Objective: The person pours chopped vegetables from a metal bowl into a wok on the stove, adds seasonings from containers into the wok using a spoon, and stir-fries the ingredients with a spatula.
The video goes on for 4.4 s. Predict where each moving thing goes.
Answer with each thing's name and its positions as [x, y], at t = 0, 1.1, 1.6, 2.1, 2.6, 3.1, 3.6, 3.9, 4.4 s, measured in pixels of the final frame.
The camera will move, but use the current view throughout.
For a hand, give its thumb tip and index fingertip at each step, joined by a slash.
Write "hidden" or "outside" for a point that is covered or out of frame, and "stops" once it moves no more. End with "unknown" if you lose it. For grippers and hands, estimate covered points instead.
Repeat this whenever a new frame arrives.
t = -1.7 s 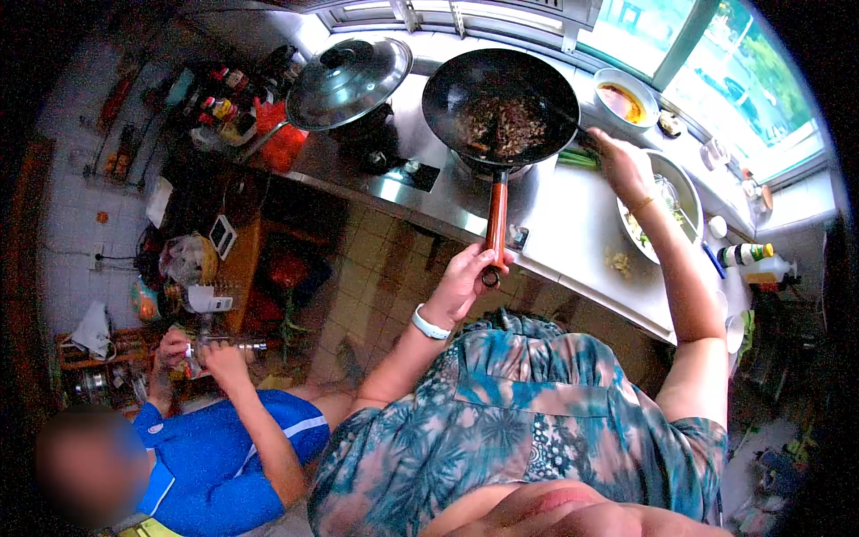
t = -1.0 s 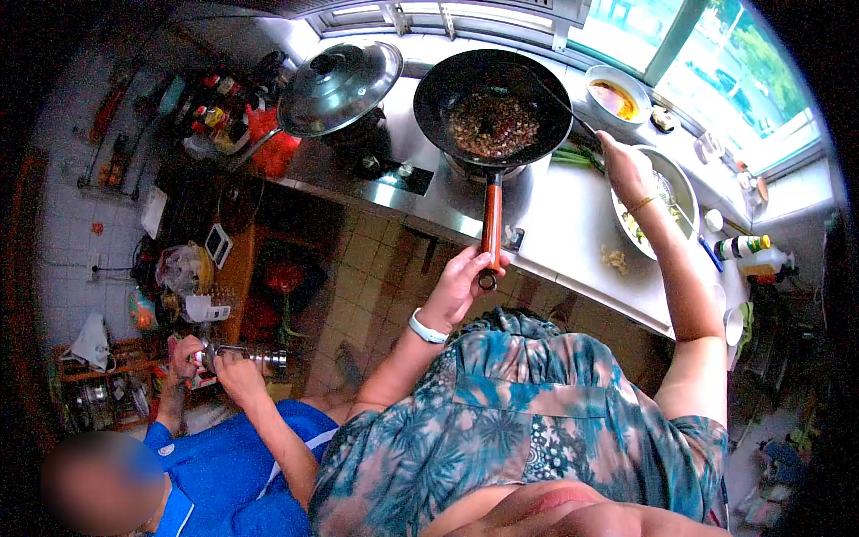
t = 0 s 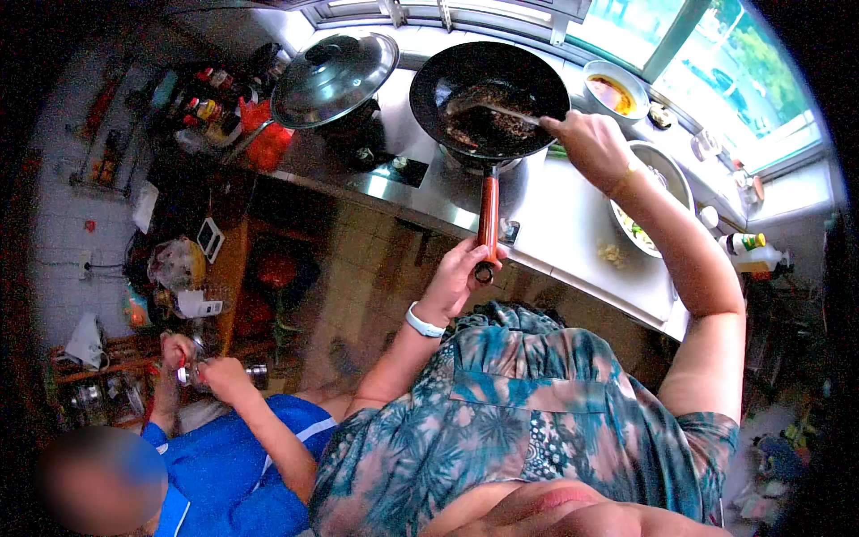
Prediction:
metal spatula: [513, 114] [554, 100] [541, 98] [476, 97] [485, 119] [530, 131] [543, 134] [543, 95] [546, 98]
black wok with wooden handle: [490, 102] [503, 107] [476, 87] [430, 62] [448, 85] [486, 100] [514, 93] stops
left hand: [486, 246]/[498, 243] [440, 253]/[457, 251] [392, 239]/[405, 227] [364, 216]/[380, 212] [397, 242]/[414, 238] [456, 255]/[468, 239] [485, 247]/[490, 231] [506, 216]/[533, 158] [634, 272]/[691, 269]
right hand: [570, 125]/[551, 115] [604, 128]/[593, 119] [567, 116]/[565, 117] [514, 113]/[518, 114] [546, 145]/[533, 133] [590, 170]/[574, 150] [598, 175]/[584, 155] [589, 125]/[581, 113] [585, 130]/[571, 112]

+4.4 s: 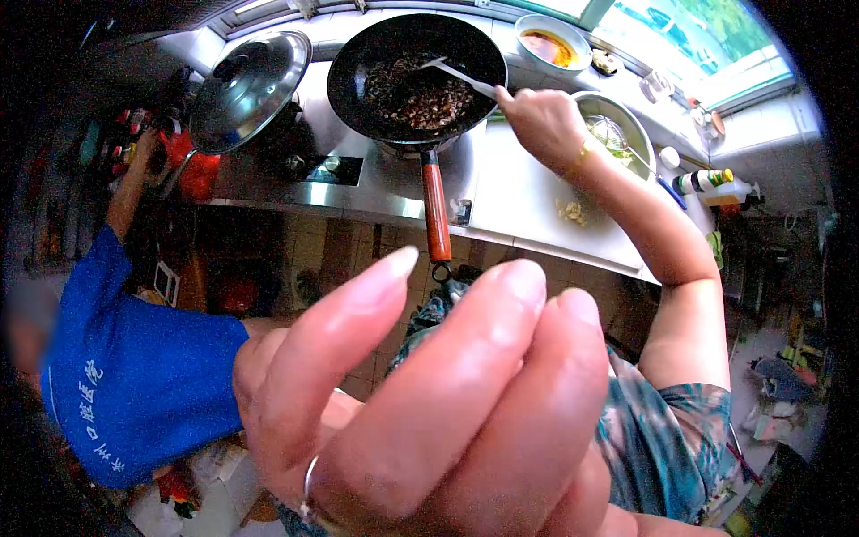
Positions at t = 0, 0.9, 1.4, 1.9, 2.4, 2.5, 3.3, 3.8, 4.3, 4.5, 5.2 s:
metal spatula: [464, 78] [438, 72] [493, 134] [477, 118] [467, 155] [467, 155] [467, 155] [467, 155] [467, 155] [467, 155] [471, 49]
large metal bowl: [611, 140] [611, 140] [611, 140] [611, 140] [611, 140] [611, 140] [512, 119] [285, 167] [203, 128] [201, 118] [247, 71]
wire skimmer with blue handle: [634, 156] [634, 156] [634, 156] [634, 156] [634, 156] [687, 200] [635, 118] [551, 163] [643, 261] stops
chopped green cabbage: [611, 144] [611, 144] [611, 144] [611, 144] [611, 144] [611, 144] [512, 130] [314, 152] [204, 140] [203, 130] [261, 80]
left hand: [534, 378]/[624, 400] [394, 285]/[388, 274] [426, 276]/[440, 259] [438, 292]/[450, 274] [459, 304]/[470, 296] [468, 297]/[479, 290] [494, 188]/[501, 190] [318, 230]/[327, 226] [213, 184]/[222, 178] [212, 178]/[218, 173] [237, 132]/[242, 127]
right hand: [520, 107]/[500, 88] [510, 98]/[486, 80] [556, 172]/[546, 159] [543, 154]/[523, 134] [641, 202]/[651, 180] [677, 218]/[687, 206] [643, 232]/[645, 218] [597, 209]/[591, 209] [535, 174]/[537, 157] [416, 147]/[416, 139] [544, 103]/[536, 74]

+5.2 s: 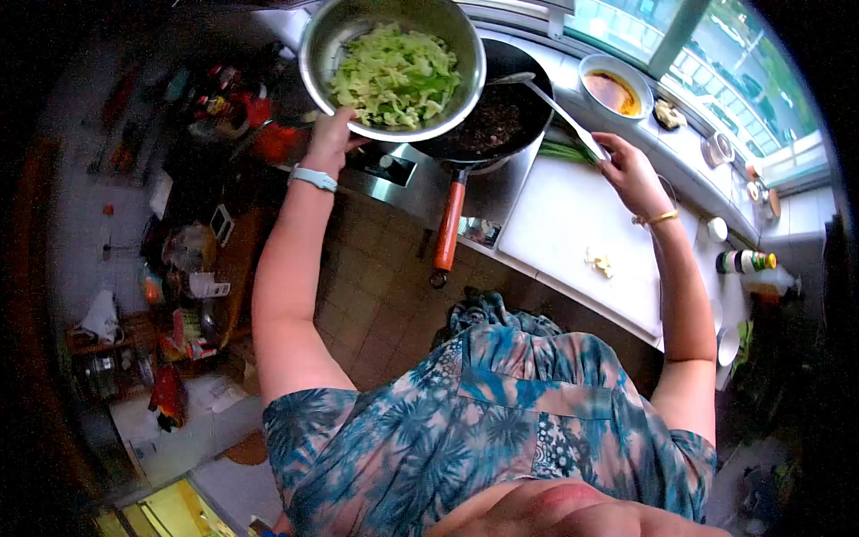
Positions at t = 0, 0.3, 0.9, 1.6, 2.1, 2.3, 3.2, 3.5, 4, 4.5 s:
metal spatula: [557, 110] [561, 123] [553, 118] [545, 112] [557, 123] [563, 124] [532, 126] [414, 98] stops
large metal bowl: [392, 64] [390, 61] [405, 68] [416, 68] [424, 59] [441, 47] [382, 66] [415, 76] [617, 202] [686, 285]
chopped green cabbage: [395, 77] [390, 70] [397, 76] [428, 90] [445, 103] [455, 111] [375, 108] stops
left hand: [356, 110]/[357, 109] [353, 104]/[356, 107] [363, 108]/[363, 113] [371, 107]/[361, 96] [374, 103]/[349, 85] [380, 107]/[353, 78] [360, 126]/[353, 120] [372, 153]/[376, 147] [549, 251]/[558, 255] [630, 322]/[629, 315]
right hand: [600, 162]/[598, 140] [601, 171]/[599, 151] [599, 168]/[596, 144] [588, 161]/[583, 138] [612, 172]/[605, 144] [619, 175]/[611, 149] [573, 163]/[568, 141] [598, 140]/[598, 124] [656, 309]/[651, 303] [681, 371]/[680, 369]

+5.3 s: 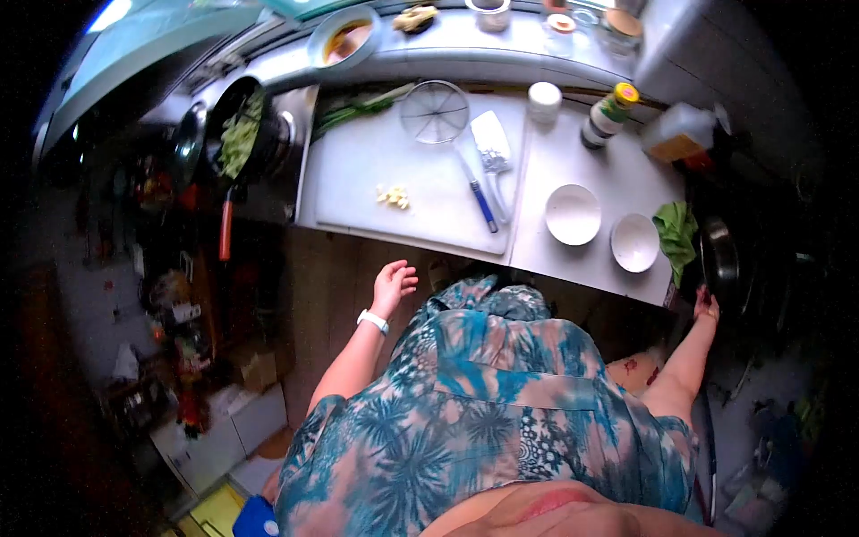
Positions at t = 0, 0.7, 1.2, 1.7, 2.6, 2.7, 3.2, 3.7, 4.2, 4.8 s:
large metal bowl: [719, 258] [627, 244] [627, 244] [627, 244] [627, 244] [627, 244] [627, 244] [627, 244] [627, 244] hidden
steel cleaver: [493, 152] [489, 149] [490, 150] [452, 221] [399, 187] [398, 170] [244, 84] [250, 86] [315, 69] [431, 157]
chopped garlic pile: [393, 197] [393, 197] [393, 197] [393, 197] [296, 129] [284, 121] [223, 84] hidden hidden hidden
left hand: [404, 267]/[407, 262] [356, 208]/[355, 194] [369, 203]/[373, 190] [382, 192]/[381, 169] [395, 198]/[398, 176] [392, 187]/[393, 164] [208, 107]/[197, 95] [225, 107]/[223, 101] [236, 111]/[232, 108] [202, 206]/[198, 197]
right hand: [713, 294]/[708, 286] [508, 191]/[511, 177] [497, 199]/[505, 190] [441, 258]/[434, 265] [389, 231]/[384, 243] [385, 223]/[381, 237] [246, 127]/[264, 134] [249, 117]/[272, 115] [301, 96]/[312, 89] [407, 168]/[410, 150]

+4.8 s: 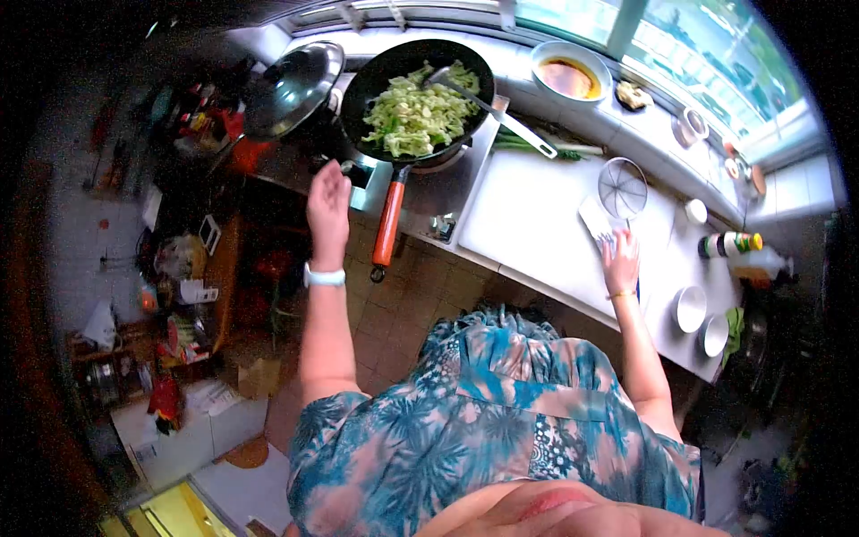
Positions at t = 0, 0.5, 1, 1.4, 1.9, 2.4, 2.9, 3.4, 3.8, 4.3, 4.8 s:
metal spatula: [493, 111] [454, 80] [461, 82] [395, 96] [390, 141] [439, 45] [405, 79] [386, 138] [397, 134] [455, 55] [434, 89]
black wok with wooden handle: [417, 102] [404, 108] [391, 104] [393, 108] [395, 110] [390, 110] [387, 110] [395, 109] [400, 111] [396, 111] [389, 112]
left hand: [348, 179]/[340, 164] [372, 250]/[370, 236] [381, 245]/[386, 231] [381, 248]/[384, 230] [379, 249]/[383, 233] [381, 251]/[381, 232] [376, 252]/[376, 232] [378, 251]/[384, 232] stops
right hand: [605, 234]/[615, 217] [516, 86]/[505, 82] [516, 96]/[528, 103] [489, 105]/[501, 106] [488, 134]/[496, 135] [502, 27]/[514, 25] [484, 60]/[492, 57] [551, 146]/[504, 120] [493, 143]/[498, 136] [508, 24]/[514, 25] [489, 78]/[492, 73]

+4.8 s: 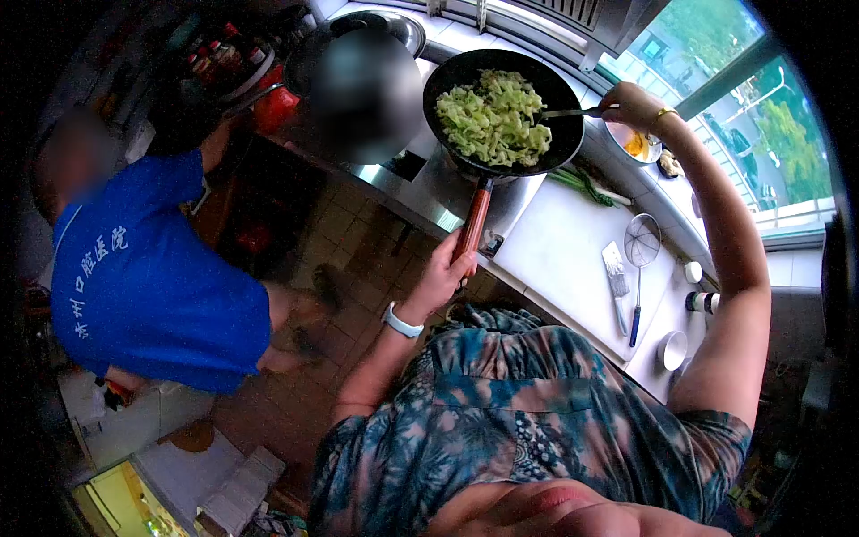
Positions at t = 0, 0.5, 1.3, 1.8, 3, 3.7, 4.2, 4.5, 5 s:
metal spatula: [569, 113] [523, 99] [556, 62] [550, 93] [588, 83] [568, 117] [579, 160] [582, 131] [559, 106]
right hand: [604, 118]/[604, 114] [570, 87]/[577, 90] [594, 47]/[600, 46] [616, 101]/[595, 91] [641, 92]/[639, 93] [633, 130]/[635, 127] [642, 197]/[643, 197] [648, 157]/[640, 147] [599, 119]/[596, 123]

